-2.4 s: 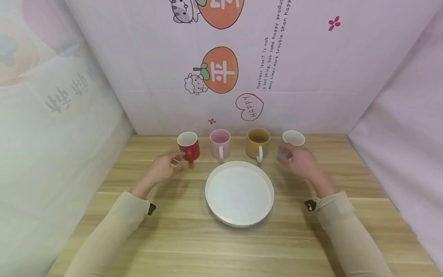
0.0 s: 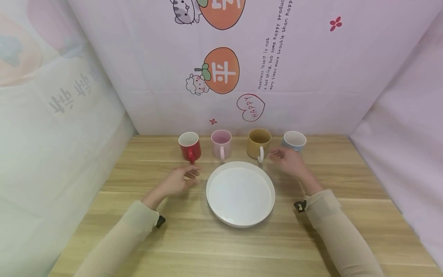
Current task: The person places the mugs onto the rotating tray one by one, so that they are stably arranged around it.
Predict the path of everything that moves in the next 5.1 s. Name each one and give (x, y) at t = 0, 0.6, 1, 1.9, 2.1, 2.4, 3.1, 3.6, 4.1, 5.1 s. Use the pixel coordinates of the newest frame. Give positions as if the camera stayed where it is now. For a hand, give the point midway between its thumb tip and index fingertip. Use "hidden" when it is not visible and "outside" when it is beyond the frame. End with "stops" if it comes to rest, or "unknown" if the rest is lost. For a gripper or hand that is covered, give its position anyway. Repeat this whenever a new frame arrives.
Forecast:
left hand: (204, 175) (207, 179) (209, 182) stops

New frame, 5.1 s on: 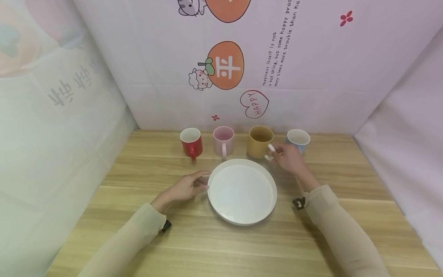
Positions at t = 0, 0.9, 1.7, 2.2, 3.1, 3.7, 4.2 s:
yellow mug with white handle: (260, 142) (259, 144) (252, 148) (247, 153) (237, 160) (232, 166) (229, 168)
right hand: (276, 152) (277, 155) (272, 160) (267, 165) (257, 171) (253, 176) (250, 178)

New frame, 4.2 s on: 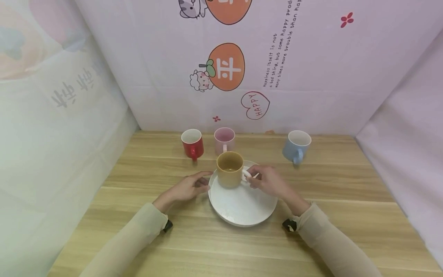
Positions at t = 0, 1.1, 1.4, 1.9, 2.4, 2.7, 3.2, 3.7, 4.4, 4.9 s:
right hand: (251, 179) (250, 173) (249, 169) (250, 167) (249, 164) (250, 163) (254, 161) (261, 160) (270, 158) (275, 158)

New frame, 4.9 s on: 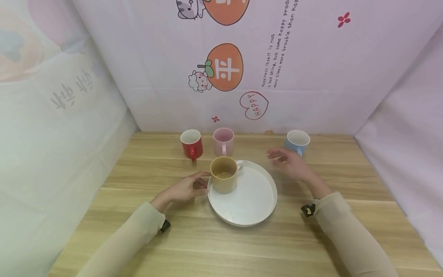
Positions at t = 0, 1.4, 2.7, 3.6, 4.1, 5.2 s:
right hand: (274, 158) (289, 155) (306, 152) stops

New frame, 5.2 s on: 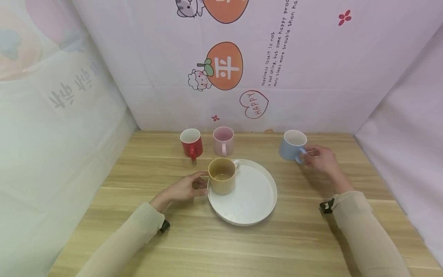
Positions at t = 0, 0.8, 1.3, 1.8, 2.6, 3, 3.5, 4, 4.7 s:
light blue mug: (293, 145) (293, 145) (292, 145) (289, 145) (281, 146) (278, 149) (273, 152) (267, 155) (259, 162)
right hand: (307, 153) (307, 155) (307, 154) (304, 154) (299, 155) (296, 158) (291, 161) (288, 164) (279, 171)

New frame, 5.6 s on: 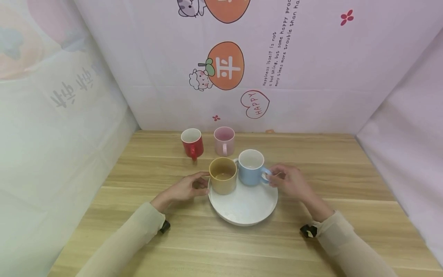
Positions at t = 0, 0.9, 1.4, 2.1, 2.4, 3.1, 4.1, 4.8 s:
left hand: (215, 183) (215, 183) (215, 183) (215, 182) (216, 182) (215, 182) (207, 174) (195, 162)
right hand: (271, 176) (266, 173) (266, 170) (266, 168) (267, 167) (271, 166) (277, 175) (276, 177)

